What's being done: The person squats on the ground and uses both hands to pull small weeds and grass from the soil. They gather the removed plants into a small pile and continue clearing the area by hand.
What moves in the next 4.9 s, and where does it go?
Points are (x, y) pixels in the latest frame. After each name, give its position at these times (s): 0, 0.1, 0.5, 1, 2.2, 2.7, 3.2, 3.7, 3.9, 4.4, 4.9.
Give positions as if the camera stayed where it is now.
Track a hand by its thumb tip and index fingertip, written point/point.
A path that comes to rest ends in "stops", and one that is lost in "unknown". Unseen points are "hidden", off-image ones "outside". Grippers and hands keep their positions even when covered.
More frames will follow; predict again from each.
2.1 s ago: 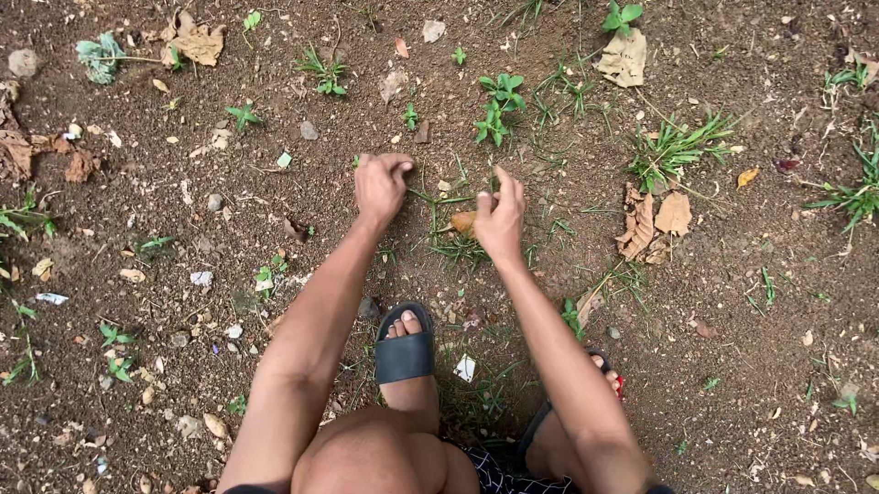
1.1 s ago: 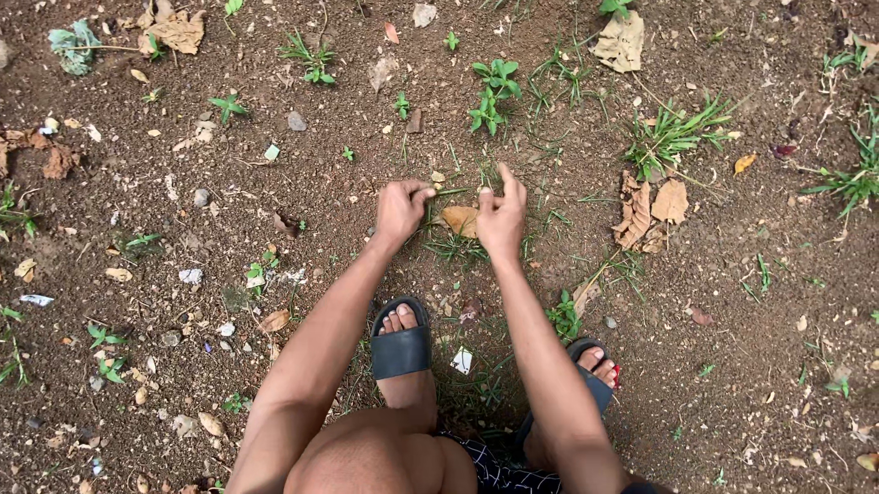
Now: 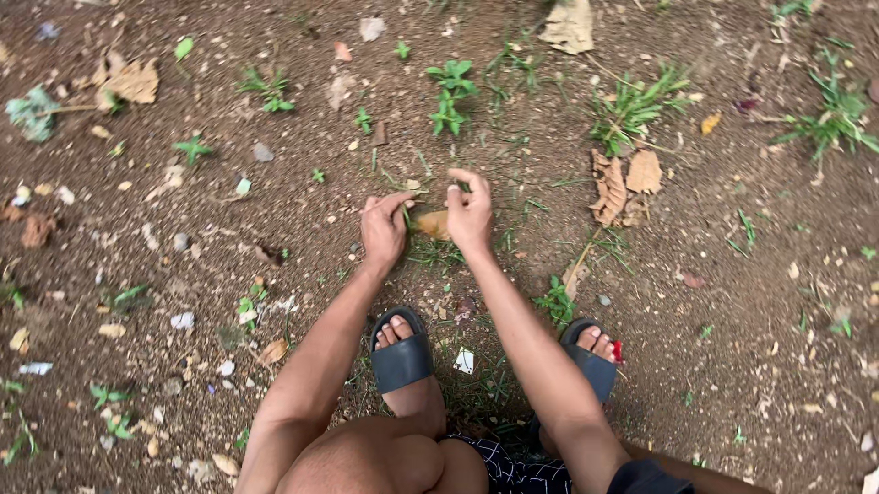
left hand: (402, 203)/(414, 197) (400, 201)/(411, 200) (407, 139)/(380, 97) (377, 157)/(378, 145) (484, 105)/(502, 85) (487, 75)/(498, 58) (503, 59)/(482, 31) (499, 104)/(514, 108) (494, 130)/(501, 121) (461, 127)/(452, 128) (496, 106)/(502, 100)
right hand: (454, 189)/(450, 170) (451, 197)/(446, 178) (484, 148)/(486, 124) (484, 98)/(477, 98) (534, 97)/(535, 76) (543, 94)/(535, 96) (516, 77)/(506, 77) (527, 78)/(527, 47) (488, 77)/(490, 45) (499, 76)/(490, 80) (495, 111)/(491, 91)

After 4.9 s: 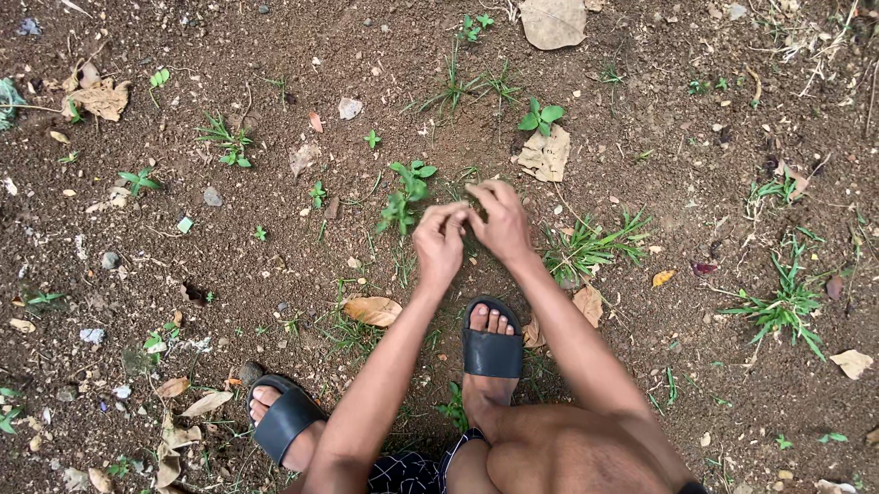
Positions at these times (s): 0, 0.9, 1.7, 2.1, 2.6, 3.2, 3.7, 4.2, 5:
left hand: (460, 212)/(467, 208) (480, 209)/(484, 199) (464, 215)/(468, 214) (468, 247)/(475, 231) (437, 220)/(442, 211) (422, 211)/(419, 202) (480, 218)/(479, 205) (447, 99)/(439, 74) (460, 110)/(438, 74)
right hand: (466, 207)/(466, 189) (519, 211)/(520, 207) (498, 196)/(509, 175) (490, 198)/(482, 200) (473, 264)/(469, 242) (479, 226)/(475, 221) (504, 110)/(522, 80) (498, 126)/(493, 131) (496, 118)/(483, 120)

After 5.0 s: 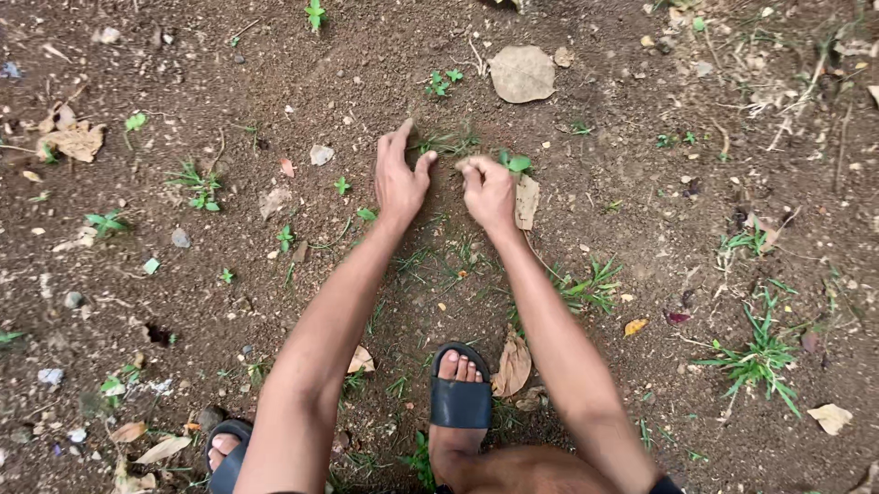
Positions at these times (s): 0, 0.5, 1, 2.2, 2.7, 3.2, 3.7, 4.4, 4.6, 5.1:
broad-leaved green weed: (515, 162) (515, 162) (515, 162) (515, 162) (515, 162) (515, 162) (515, 162) (515, 168) (517, 185) (507, 122)
small bright green seedling: (315, 14) (315, 14) (315, 14) (315, 14) (315, 14) (317, 10) (369, 37) (485, 97) stops
small dark green leafy sprig: (442, 82) (442, 82) (442, 82) (442, 82) (433, 78) (380, 33) stops
left hand: (432, 157)/(410, 123) (423, 166)/(418, 170) (399, 168)/(408, 158) (442, 101)/(446, 77) (430, 83)/(435, 84) (317, 27)/outside (354, 37)/(357, 37) (488, 155)/(503, 144) (486, 129)/(496, 122) (428, 41)/(436, 32)
right hand: (467, 165)/(455, 167) (456, 156)/(451, 135) (471, 179)/(465, 176) (469, 149)/(478, 148) (438, 123)/(442, 133) (447, 79)/(441, 80) (468, 111)/(461, 97) (513, 174)/(507, 176) (510, 186)/(511, 183) (508, 113)/(504, 130)

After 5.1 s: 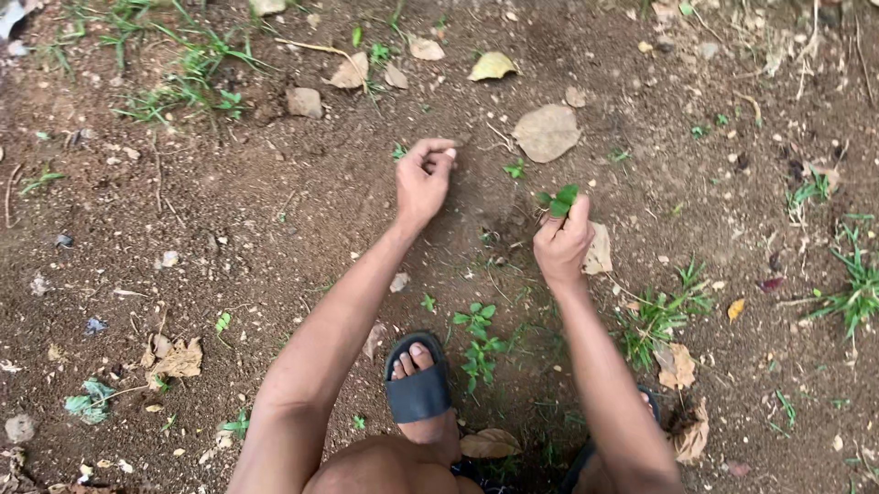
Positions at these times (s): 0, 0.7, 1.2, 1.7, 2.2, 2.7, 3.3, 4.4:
dry leaf with long stem: (349, 71) (349, 71) (349, 71) (349, 71) (341, 71) (331, 82) (318, 97) (318, 97)
left hand: (452, 152)/(456, 143) (230, 87)/(223, 99) (262, 102)/(268, 111) (357, 90)/(359, 69) (348, 98)/(351, 97) (376, 60)/(352, 35) (382, 76)/(383, 84) (228, 58)/(194, 46)
right hand: (560, 197)/(558, 211) (459, 87)/(452, 83) (355, 92)/(363, 66) (372, 89)/(376, 89) (392, 34)/outside (397, 47)/(388, 50) (381, 37)/(377, 31) (270, 8)/(272, 3)

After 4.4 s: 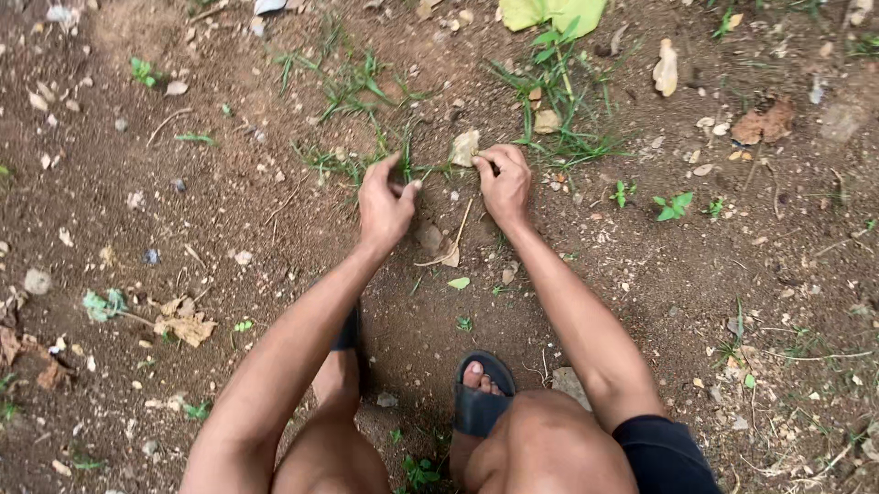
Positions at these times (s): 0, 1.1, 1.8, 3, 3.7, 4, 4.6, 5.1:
left hand: (416, 186)/(400, 158) (446, 197)/(441, 161) (427, 209)/(420, 201) (393, 168)/(396, 131) (503, 132)/(507, 105) (490, 120)/(496, 103) (623, 188)/(631, 174) (627, 186)/(624, 187)
right hand: (474, 160)/(478, 158) (470, 185)/(474, 190) (429, 172)/(429, 168) (429, 172)/(420, 175) (530, 229)/(525, 225) (584, 220)/(587, 215) (654, 223)/(677, 216) (668, 207)/(660, 197)

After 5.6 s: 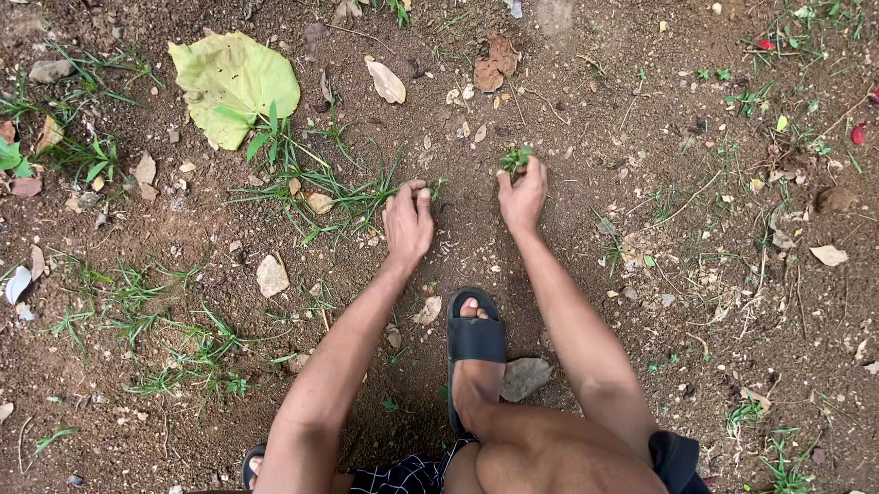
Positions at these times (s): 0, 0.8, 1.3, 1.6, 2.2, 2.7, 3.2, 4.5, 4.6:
green weed with pointed leaves: (512, 161) (418, 191) (391, 223) (396, 229) (360, 223) (389, 220) (372, 218) (396, 213) (395, 212)
long-bladed grass clump: (363, 199) (363, 199) (363, 199) (363, 199) (343, 217) (358, 215) (346, 220) (371, 208) (376, 208)
left hand: (423, 191)/(425, 188) (394, 230)/(396, 221) (325, 216)/(284, 202) (318, 193)/(313, 183) (347, 243)/(348, 238) (348, 234)/(353, 237) (331, 228)/(318, 211) (369, 228)/(369, 226) (377, 229)/(378, 231)
right hand: (506, 170)/(521, 155) (415, 199)/(407, 186) (386, 226)/(384, 231) (394, 235)/(394, 239) (362, 212)/(358, 214) (401, 226)/(392, 228) (370, 218)/(366, 216) (398, 212)/(389, 210) (399, 218)/(386, 202)

